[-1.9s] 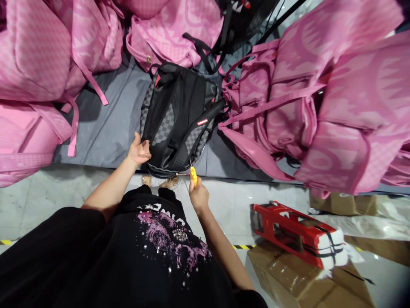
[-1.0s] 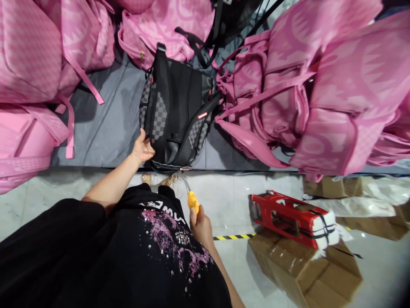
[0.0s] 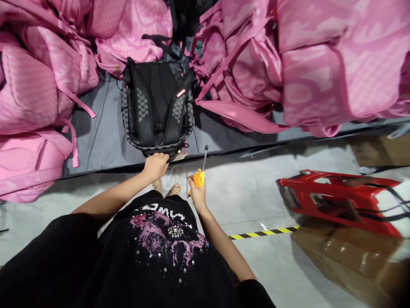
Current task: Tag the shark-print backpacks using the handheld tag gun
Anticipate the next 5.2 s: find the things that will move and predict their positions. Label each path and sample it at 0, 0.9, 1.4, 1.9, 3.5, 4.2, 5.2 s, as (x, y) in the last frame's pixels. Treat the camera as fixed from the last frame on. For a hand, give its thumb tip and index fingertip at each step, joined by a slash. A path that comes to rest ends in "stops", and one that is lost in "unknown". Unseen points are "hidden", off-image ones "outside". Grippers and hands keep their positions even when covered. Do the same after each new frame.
yellow handheld gun tool: (199, 179) (215, 144) (213, 160) (154, 153) (190, 148) (191, 154) (199, 136)
black checkered shark backpack with white figure: (157, 106) (192, 95) (180, 104) (181, 104) (197, 104) (191, 106) (174, 106)
left hand: (168, 164)/(169, 162) (199, 133)/(197, 128) (190, 160)/(193, 150) (166, 145)/(164, 142) (209, 150)/(200, 146) (203, 161)/(198, 160) (202, 140)/(214, 134)
right hand: (189, 177)/(192, 176) (207, 140)/(206, 139) (204, 158)/(206, 158) (185, 164)/(183, 155) (208, 134)/(209, 134) (202, 136)/(200, 137) (202, 154)/(204, 151)

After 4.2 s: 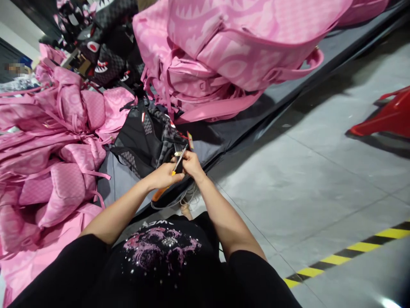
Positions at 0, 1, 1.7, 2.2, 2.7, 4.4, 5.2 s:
yellow handheld gun tool: (172, 175) (181, 154) (174, 159) (177, 160) (177, 160) (207, 197) (223, 202)
black checkered shark backpack with white figure: (149, 141) (154, 143) (150, 147) (153, 150) (154, 153) (154, 157) (157, 157)
left hand: (184, 177)/(182, 178) (184, 156)/(193, 145) (183, 157)/(190, 147) (184, 159)/(191, 148) (187, 161)/(191, 149) (202, 192)/(194, 180) (193, 175)/(187, 167)
right hand: (173, 155)/(176, 156) (198, 167)/(200, 162) (199, 158)/(199, 157) (198, 157)/(197, 158) unknown

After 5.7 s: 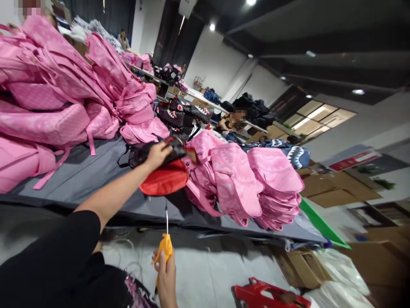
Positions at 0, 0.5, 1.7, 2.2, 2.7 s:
yellow handheld gun tool: (165, 248) (151, 220) hidden hidden hidden
black checkered shark backpack with white figure: (159, 164) (138, 172) (144, 175) (144, 174) (152, 170)
left hand: (171, 149)/(170, 153) (128, 213)/(126, 211) (145, 165)/(144, 167) (144, 197)/(154, 194) (145, 165)/(156, 162)
right hand: (164, 253)/(164, 246) (151, 217)/(149, 219) unknown

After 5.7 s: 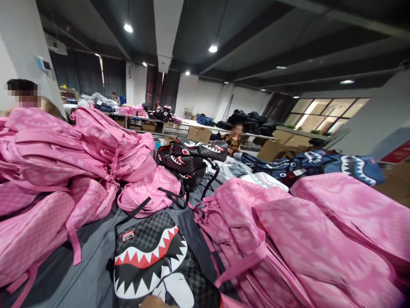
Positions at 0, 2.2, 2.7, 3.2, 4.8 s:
black checkered shark backpack with white figure: hidden (137, 265) (163, 253) (144, 251) (154, 261)

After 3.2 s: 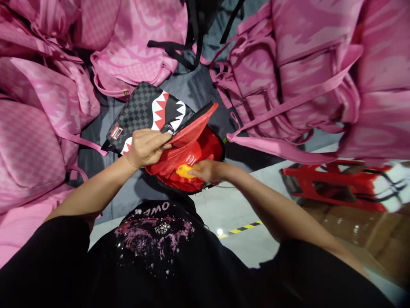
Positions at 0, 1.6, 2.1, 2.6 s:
yellow handheld gun tool: (185, 171) (194, 164) (190, 168) (205, 150)
black checkered shark backpack with white figure: (168, 137) (180, 139) (181, 141) (183, 129)
left hand: (169, 147)/(172, 141) (184, 112)/(182, 109) (193, 141)/(196, 137) (183, 182)/(184, 180)
right hand: (188, 156)/(193, 162) (201, 166)/(191, 176) (185, 166)/(193, 173) (201, 158)/(215, 152)

